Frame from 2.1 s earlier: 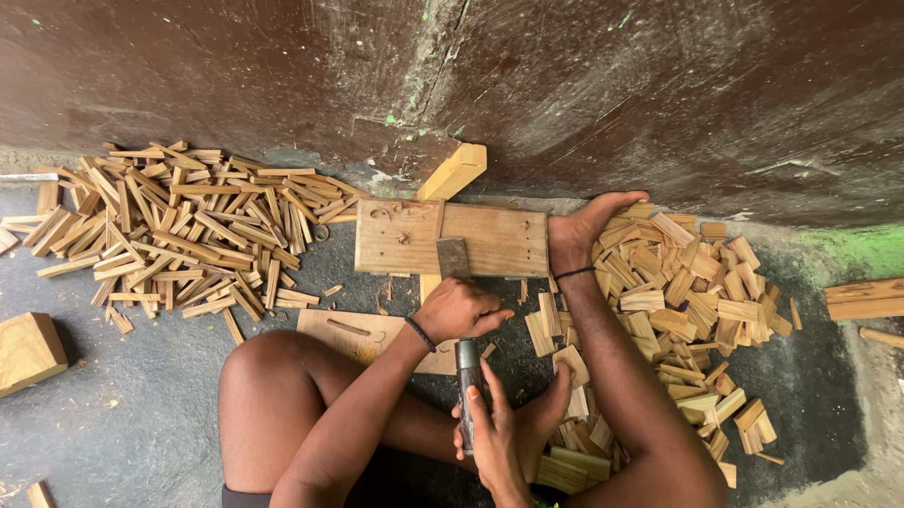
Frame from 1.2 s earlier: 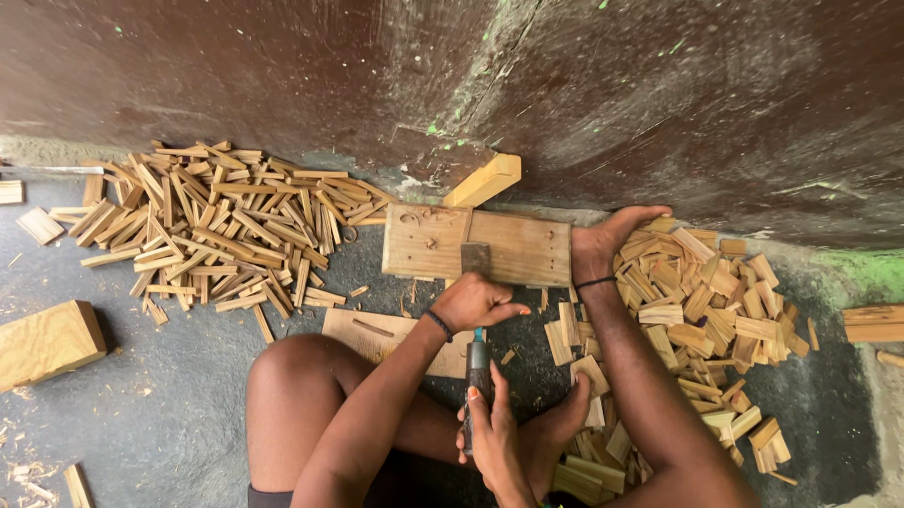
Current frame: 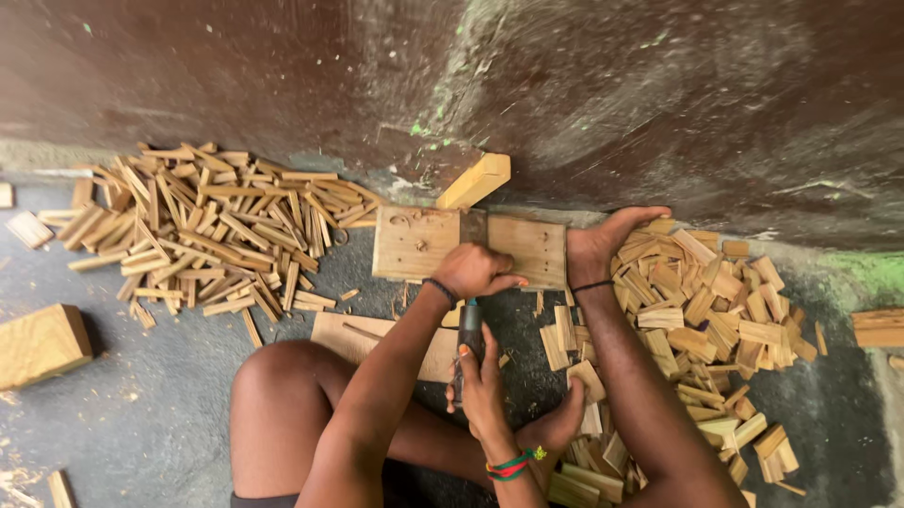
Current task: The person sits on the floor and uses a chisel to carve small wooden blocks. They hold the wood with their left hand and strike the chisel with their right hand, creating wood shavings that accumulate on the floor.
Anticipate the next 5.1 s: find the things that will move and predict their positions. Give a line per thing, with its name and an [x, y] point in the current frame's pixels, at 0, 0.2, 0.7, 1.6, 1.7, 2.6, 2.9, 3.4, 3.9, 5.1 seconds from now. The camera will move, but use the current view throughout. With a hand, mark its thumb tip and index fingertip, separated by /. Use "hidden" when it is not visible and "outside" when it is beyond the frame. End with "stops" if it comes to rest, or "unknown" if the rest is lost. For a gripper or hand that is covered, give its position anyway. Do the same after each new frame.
wide chisel with teal blade: [470, 310] [470, 312] [510, 312] [501, 319] [503, 320] [493, 349] [488, 348] [482, 348] [470, 345] [507, 331]
left hand: [522, 280]/[500, 272] [507, 286]/[492, 274] [450, 273]/[442, 243] [460, 248]/[444, 232] [459, 249]/[443, 233] [550, 325]/[544, 291] [538, 325]/[528, 309] [530, 318]/[519, 310] [519, 316]/[493, 311] [556, 313]/[539, 302]
right hand: [465, 348]/[478, 322] [474, 347]/[479, 324] [503, 353]/[518, 329] [497, 360]/[507, 336] [499, 364]/[512, 338] [500, 395]/[509, 365] [499, 393]/[505, 366] [492, 392]/[499, 364] [470, 390]/[486, 360] [514, 373]/[516, 344]

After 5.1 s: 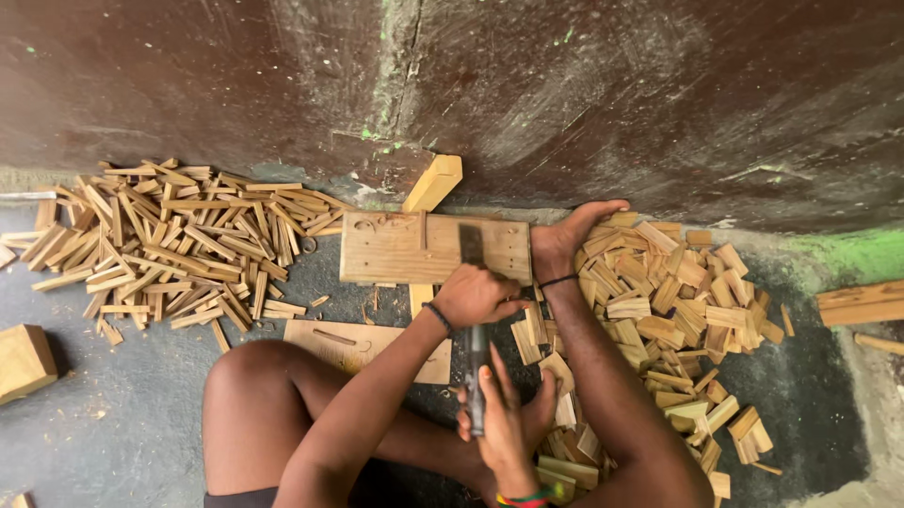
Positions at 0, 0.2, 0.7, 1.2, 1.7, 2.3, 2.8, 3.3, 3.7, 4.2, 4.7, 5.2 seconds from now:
wide chisel with teal blade: [476, 330] [467, 346] [456, 349] [455, 347] [451, 346] [437, 338] [435, 305] [461, 302] [491, 334] [481, 342] [475, 350] [462, 350]
left hand: [522, 309]/[506, 301] [509, 324]/[493, 314] [497, 322]/[479, 322] [494, 319]/[476, 319] [487, 311]/[466, 312] [478, 315]/[455, 307] [478, 284]/[459, 273] [439, 274]/[432, 256] [419, 259]/[412, 232] [418, 255]/[410, 241] [433, 262]/[407, 218] [503, 331]/[492, 314]
right hand: [484, 370]/[487, 344] [473, 388]/[483, 358] [464, 390]/[475, 362] [463, 389]/[474, 359] [455, 391]/[468, 361] [432, 381]/[451, 350] [430, 340]/[447, 313] [458, 347]/[474, 319] [486, 378]/[503, 354] [477, 386]/[493, 360] [472, 398]/[492, 369] [468, 401]/[483, 370]

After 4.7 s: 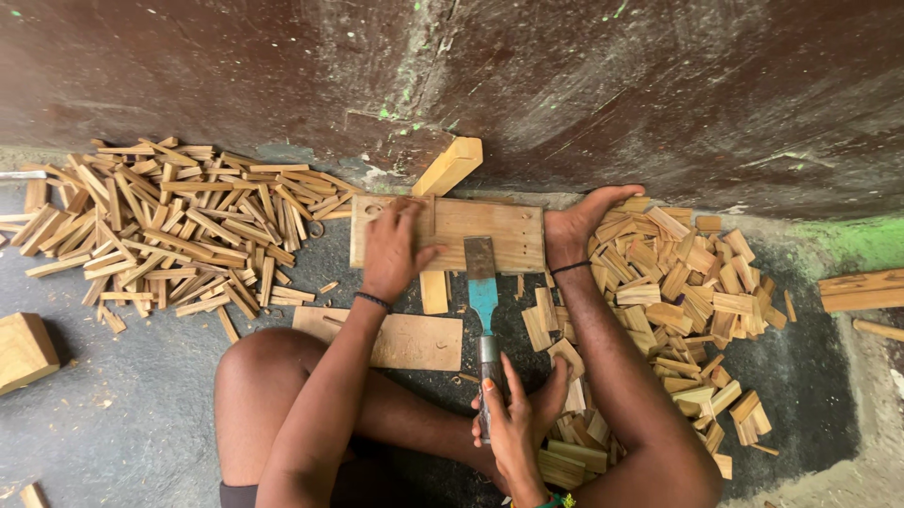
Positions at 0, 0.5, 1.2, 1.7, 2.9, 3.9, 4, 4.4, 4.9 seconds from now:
wide chisel with teal blade: [486, 337] [475, 338] [470, 336] [459, 331] [473, 299] [475, 315] [464, 317] [459, 299] [442, 291]
left hand: [446, 249]/[421, 204] [519, 320]/[507, 303] [510, 301]/[483, 303] [502, 304]/[474, 297] [504, 276]/[492, 267] [482, 266]/[462, 237] [507, 293]/[490, 270] [504, 271]/[476, 269] [491, 262]/[461, 261]
right hand: [484, 385]/[502, 357] [481, 389]/[494, 358] [477, 383]/[492, 351] [456, 376]/[475, 348] [477, 336]/[480, 317] [479, 362]/[489, 337] [469, 361]/[479, 336] [457, 340]/[466, 318] [429, 330]/[444, 308]

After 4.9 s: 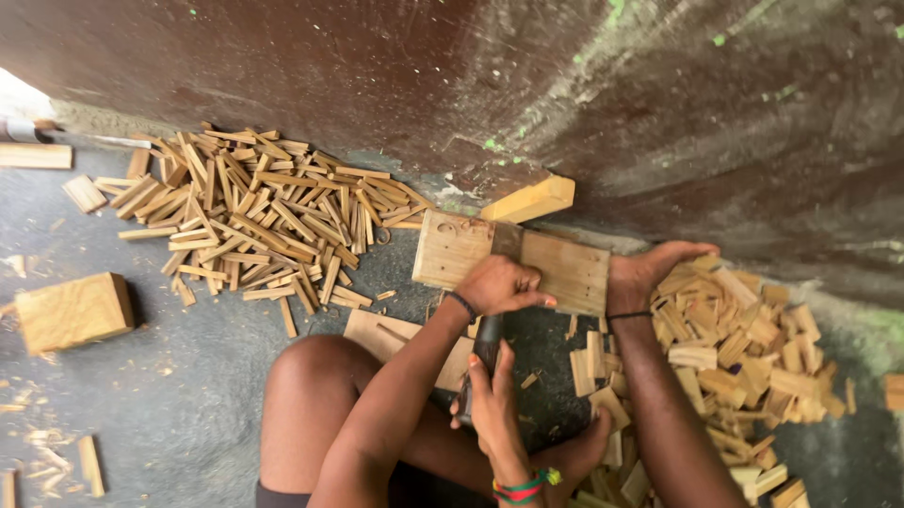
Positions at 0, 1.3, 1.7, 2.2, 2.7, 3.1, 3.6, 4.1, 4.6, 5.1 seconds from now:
wide chisel with teal blade: [490, 322] [550, 359] [541, 355] [539, 363] [531, 357] [534, 356] [536, 357] [535, 357] [536, 357] [544, 359]
thin wooden stick: hidden [494, 236] [450, 232] [472, 261] [497, 246] [494, 245] [483, 242] [485, 240] [484, 239] [496, 242]
left hand: [546, 302]/[514, 294] [478, 248]/[473, 246] [430, 255]/[438, 245] [451, 276]/[447, 274] [488, 258]/[472, 262] [485, 269]/[467, 244] [477, 267]/[469, 247] [474, 264]/[472, 242] [475, 260]/[467, 248] [499, 278]/[480, 231]
right hand: [472, 359]/[488, 338] [531, 401]/[540, 386] [524, 398]/[530, 381] [521, 404]/[528, 389] [528, 403]/[519, 386] [520, 395]/[523, 383] [521, 399]/[523, 384] [520, 399]/[526, 384] [522, 401]/[528, 385] [529, 408]/[554, 378]

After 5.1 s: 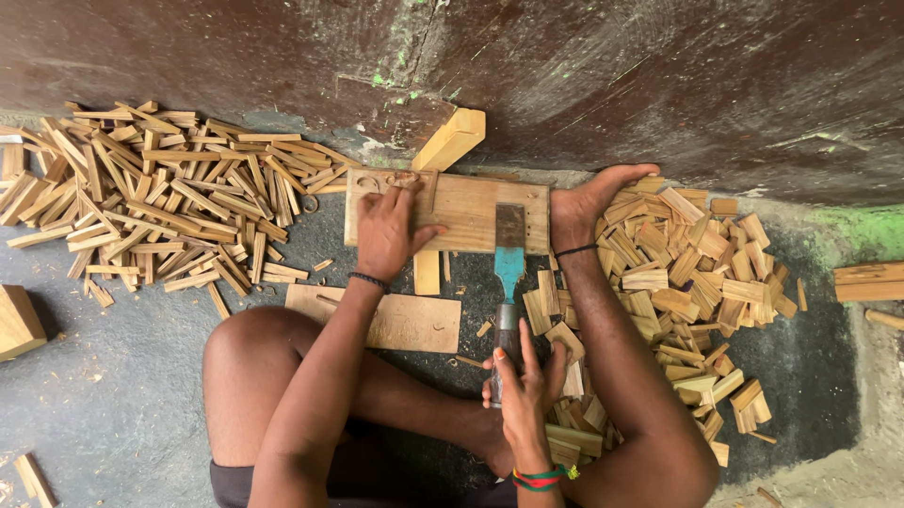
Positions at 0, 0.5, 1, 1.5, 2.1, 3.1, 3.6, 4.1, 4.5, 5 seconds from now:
wide chisel with teal blade: [507, 303] [471, 320] [472, 315] [471, 309] [468, 298] [551, 283] [507, 296] [491, 275] [488, 246] [491, 243]
thin wooden stick: [434, 192] [434, 192] [434, 192] [434, 192] [434, 192] [434, 192] [436, 186] [125, 299] outside [40, 471]
left hand: [448, 229]/[420, 184] [520, 301]/[508, 281] [507, 291]/[468, 287] [505, 279]/[465, 277] [504, 265]/[464, 260] [456, 225]/[424, 196] [443, 206]/[424, 201] [126, 323]/[111, 330] outside [71, 471]/[16, 504]
right hand: [497, 354]/[520, 320] [470, 371]/[485, 336] [472, 362]/[483, 331] [463, 353]/[479, 320] [458, 335]/[475, 304] [548, 327]/[558, 301] [510, 341]/[519, 314] [487, 316]/[496, 291] [482, 298]/[496, 273] [482, 293]/[495, 267]

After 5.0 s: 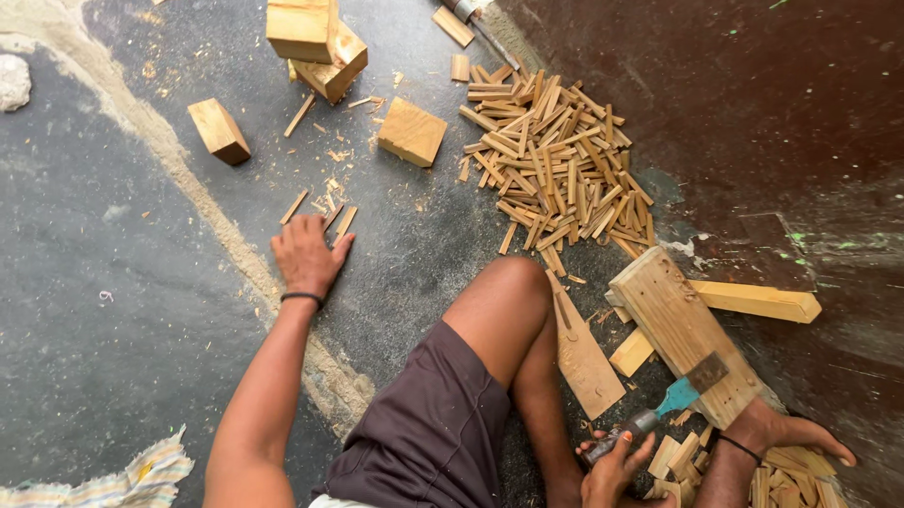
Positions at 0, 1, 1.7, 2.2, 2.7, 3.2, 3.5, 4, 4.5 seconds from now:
wide chisel with teal blade: [654, 413] [634, 402] [615, 418] stops
thin wooden stick: [332, 217] [346, 249] [346, 249] [346, 249] [346, 249] [346, 249] [346, 249] [346, 249] hidden
left hand: [350, 236]/[320, 220] [325, 217]/[311, 214] [477, 281]/[475, 255] outside outside outside [628, 498]/outside outside outside
right hand: [625, 436]/[647, 431] [833, 445]/[812, 422] outside/[843, 502] unknown

